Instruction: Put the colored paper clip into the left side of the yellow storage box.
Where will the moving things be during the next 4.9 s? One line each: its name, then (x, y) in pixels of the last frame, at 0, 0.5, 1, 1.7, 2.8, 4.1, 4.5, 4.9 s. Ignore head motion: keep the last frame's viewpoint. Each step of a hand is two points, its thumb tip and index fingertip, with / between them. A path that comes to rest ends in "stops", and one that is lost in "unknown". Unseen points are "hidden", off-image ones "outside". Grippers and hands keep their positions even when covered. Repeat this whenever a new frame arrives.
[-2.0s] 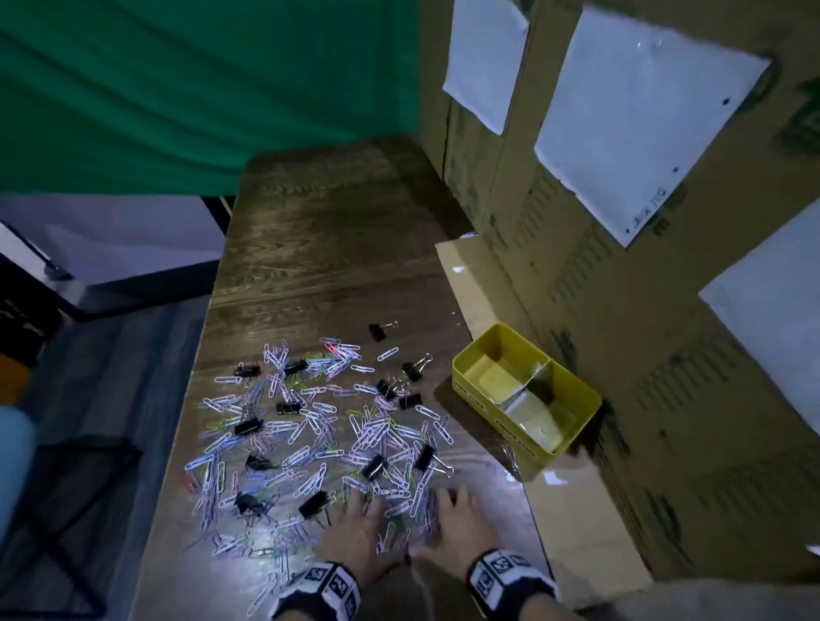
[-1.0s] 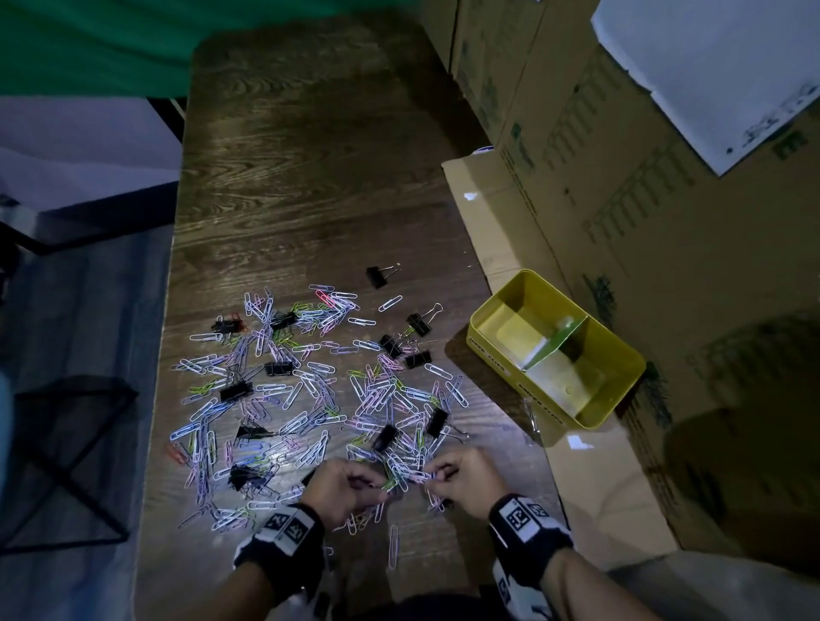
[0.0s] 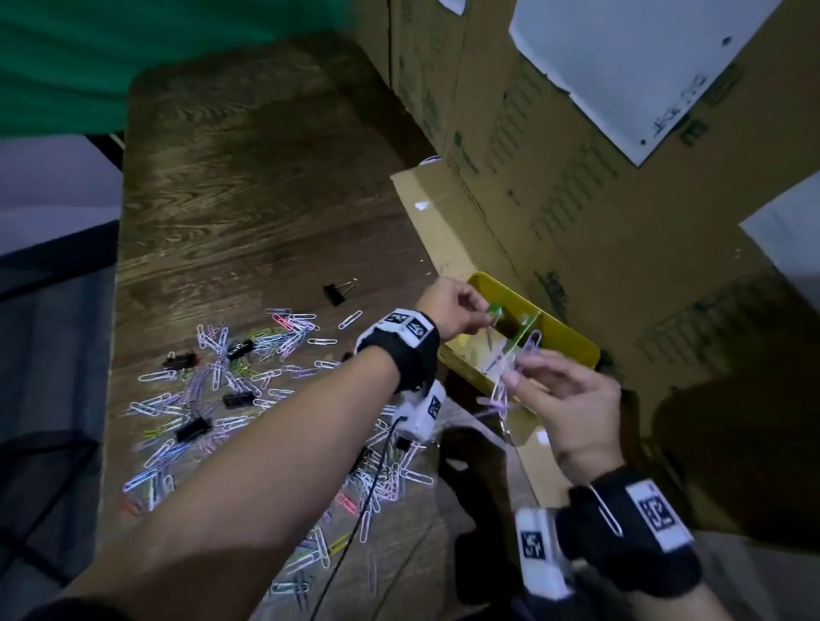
yellow storage box: (528, 343) (496, 349) stops
black binder clip: (406, 437) (406, 438) (407, 439) hidden (497, 440) stops
black binder clip: (353, 458) (354, 459) (355, 459) hidden (310, 443) stops
bunch of colored paper clips: (493, 316) (474, 340) (456, 362) (456, 362) (456, 362) (456, 362) hidden hidden
bunch of colored paper clips: (506, 382) (475, 329) hidden hidden hidden hidden hidden hidden
bunch of colored paper clips: hidden hidden hidden hidden (384, 472) (387, 339) (462, 354) hidden
bunch of colored paper clips: hidden hidden hidden hidden (401, 472) (442, 419) (491, 338) (453, 347)
left hand: (491, 322)/(486, 317) (473, 386)/(475, 384) (369, 469)/(366, 438) (327, 438)/(327, 404) (384, 466)/(400, 437) (385, 355)/(383, 341) (461, 348)/(461, 344) (397, 371)/(410, 366)
right hand: (504, 381)/(517, 370) (468, 334)/(469, 324) (406, 446)/(396, 425) (411, 456)/(399, 444) (394, 484)/(402, 446) (446, 432)/(454, 415) (489, 349)/(500, 333) (457, 343)/(458, 324)

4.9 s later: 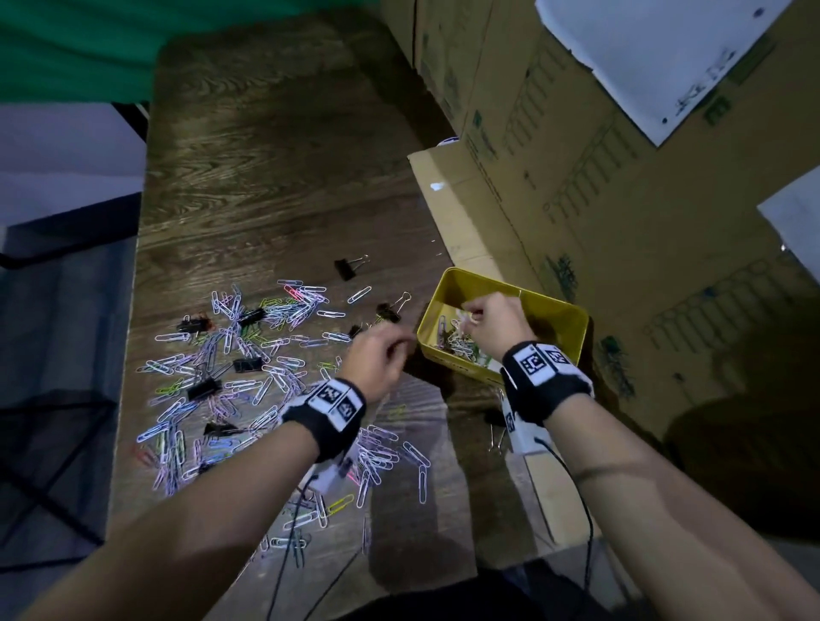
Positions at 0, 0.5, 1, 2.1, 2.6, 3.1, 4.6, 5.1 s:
black binder clip: (313, 408) (313, 408) (315, 408) (296, 406) stops
bunch of colored paper clips: hidden hidden hidden (363, 461) (324, 428) (453, 301) hidden hidden
bunch of colored paper clips: hidden hidden hidden (381, 464) (405, 435) (473, 356) hidden hidden
left hand: (402, 344)/(415, 340) (366, 493)/(390, 462) (332, 431)/(325, 420) (362, 468)/(366, 462) (332, 441)/(329, 442) (456, 319)/(455, 320) (309, 518)/(307, 524) (355, 490)/(368, 433)
right hand: (463, 321)/(465, 303) (412, 462)/(420, 458) (358, 505)/(389, 428) (391, 464)/(380, 458) (400, 446)/(401, 438) (459, 362)/(465, 353) (378, 487)/(385, 439) (369, 486)/(377, 433)

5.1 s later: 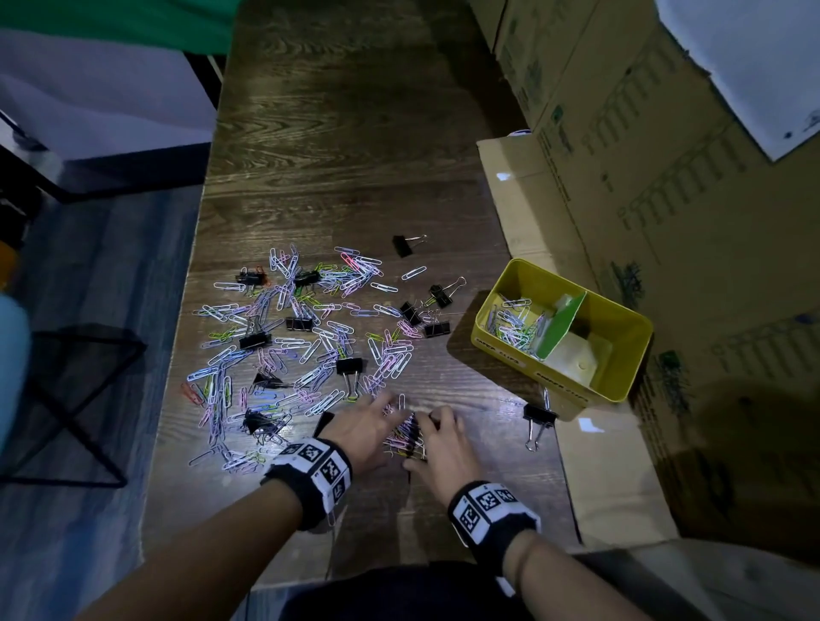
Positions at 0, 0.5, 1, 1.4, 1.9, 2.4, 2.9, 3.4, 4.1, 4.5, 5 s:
yellow storage box: (562, 332) (562, 332) (562, 332) (562, 332) (562, 332) (539, 337) (538, 338) (529, 332) stops
black binder clip: (324, 423) hidden hidden hidden hidden hidden (326, 426) (333, 380) (335, 362) stops
black binder clip: (268, 380) (268, 380) (268, 380) (268, 380) (268, 380) (268, 380) (268, 380) (264, 379) (272, 361) stops
bunch of colored paper clips: (400, 433) (395, 424) (379, 413) (394, 358) (522, 331) hidden hidden hidden hidden hidden hidden
bunch of colored paper clips: (414, 437) (413, 432) (420, 422) (454, 401) (554, 308) (501, 327) hidden hidden hidden hidden hidden
left hand: (391, 460)/(409, 408) (391, 435)/(391, 432) (381, 420)/(380, 407) (391, 363)/(392, 359) (530, 322)/(523, 316) (473, 372)/(488, 361) (327, 445)/(345, 409) (333, 390)/(343, 366) (372, 440)/(371, 414) (377, 459)/(374, 407) (367, 443)/(379, 439)
right hand: (405, 458)/(418, 409) (433, 438)/(419, 424) (428, 425)/(432, 416) (460, 409)/(462, 398) (552, 325)/(564, 309) (506, 323)/(503, 315) (432, 394)/(431, 387) (476, 355)/(452, 330) (378, 464)/(404, 395) (390, 448)/(388, 407) (402, 438)/(394, 437)

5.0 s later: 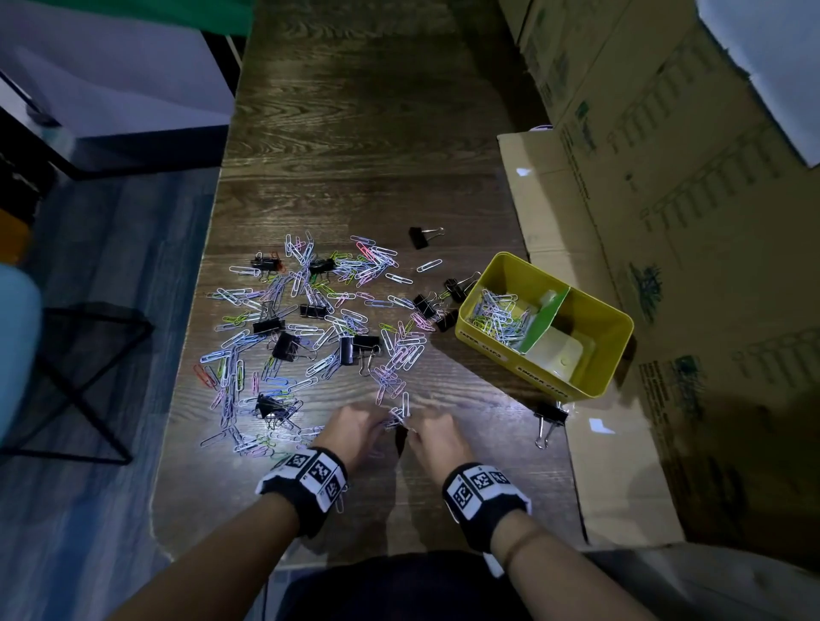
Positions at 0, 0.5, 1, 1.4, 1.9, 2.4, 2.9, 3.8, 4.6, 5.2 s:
black binder clip: (270, 407) hidden hidden hidden hidden (301, 378) (315, 380) stops
bunch of colored paper clips: (392, 416) (380, 384) (512, 303) hidden hidden hidden hidden hidden hidden hidden
bunch of colored paper clips: (405, 415) (441, 410) (527, 342) (505, 286) hidden hidden hidden hidden hidden hidden
bunch of colored paper clips: hidden hidden hidden hidden hidden hidden hidden (332, 450) (330, 441) (311, 412)
bunch of colored paper clips: hidden hidden hidden hidden hidden hidden hidden (351, 446) (354, 438) (395, 412)
left hand: (377, 432)/(389, 429) (373, 393)/(374, 382) (511, 310)/(517, 305) (474, 316)/(492, 318) (293, 418)/(301, 422) (291, 394)/(284, 384) (251, 437)/(233, 424) (328, 473)/(323, 458) (330, 448)/(337, 433) (313, 421)/(311, 414)
right hand: (412, 430)/(404, 428) (442, 411)/(447, 396) (527, 341)/(545, 317) (511, 297)/(514, 286) (446, 351)/(438, 334) (344, 449)/(334, 438) (363, 430)/(400, 396) (343, 488)/(370, 411) (366, 447)/(363, 441) (381, 420)/(386, 413)

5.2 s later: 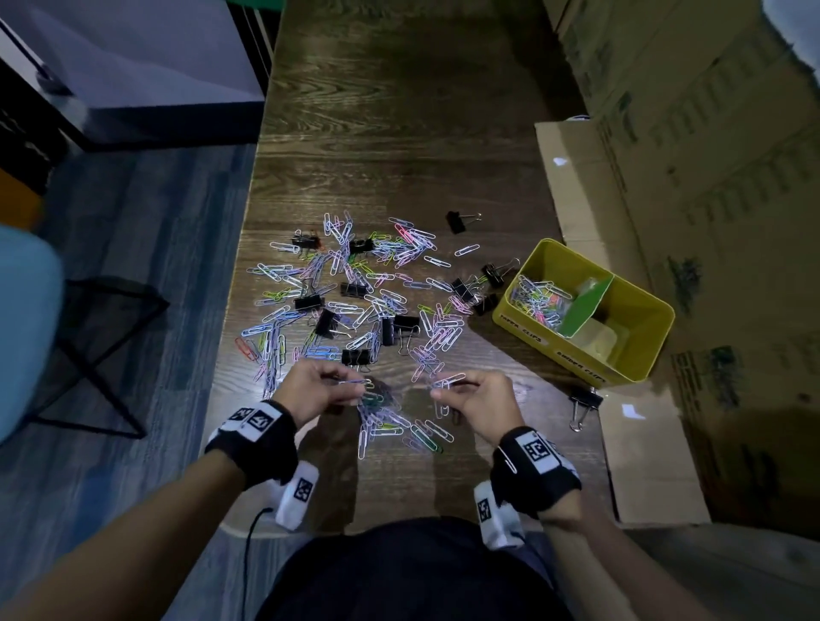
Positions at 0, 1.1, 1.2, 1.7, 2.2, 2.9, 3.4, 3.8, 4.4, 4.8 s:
bunch of colored paper clips: (445, 388) (540, 280) (540, 284) hidden hidden hidden hidden hidden hidden hidden
bunch of colored paper clips: hidden hidden hidden (392, 426) (382, 424) (392, 418) (386, 406) (428, 358) (565, 294) hidden
bunch of colored paper clips: (427, 435) (427, 435) (427, 435) (427, 435) (399, 413) (407, 419) (422, 406) (490, 368) (588, 252) (539, 277)
left hand: (362, 395)/(362, 387) (519, 270)/(523, 279) (488, 298)/(483, 311) (389, 442)/(399, 399) (370, 440)/(373, 389) (388, 431)/(389, 419) (381, 416)/(378, 416) (423, 355)/(416, 355) (555, 302)/(551, 299) (448, 302)/(452, 302)
right hand: (430, 396)/(437, 388) (545, 279)/(551, 268) (535, 295)/(542, 274) (433, 460)/(444, 400) (392, 459)/(416, 384) (416, 431)/(412, 408) (426, 414)/(430, 397) (481, 373)/(486, 354) (585, 258)/(595, 247) (553, 281)/(542, 264)

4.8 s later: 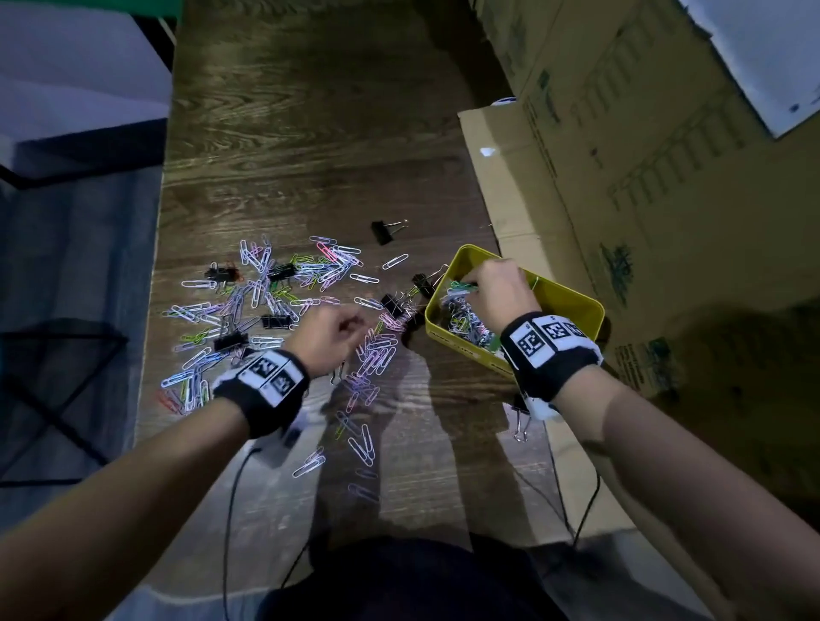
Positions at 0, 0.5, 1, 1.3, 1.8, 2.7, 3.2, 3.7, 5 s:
bunch of colored paper clips: hidden hidden hidden hidden (333, 450) (352, 433) (355, 427) (353, 419) hidden
bunch of colored paper clips: hidden hidden hidden hidden hidden (365, 443) (365, 430) (378, 422) (457, 307)
left hand: (363, 330)/(370, 328) (347, 484)/(372, 442) (336, 417)/(352, 370) (344, 426)/(373, 390) (315, 472)/(335, 426) (346, 449)/(365, 392) (341, 458)/(342, 451) (341, 413)/(353, 392) (420, 342)/(434, 337)
right hand: (475, 292)/(464, 274) (418, 337)/(412, 331) (371, 409)/(368, 368) (378, 427)/(375, 387) (336, 460)/(351, 384) (352, 488)/(364, 410) (373, 438)/(368, 429) (378, 424)/(378, 418) (454, 309)/(450, 296)

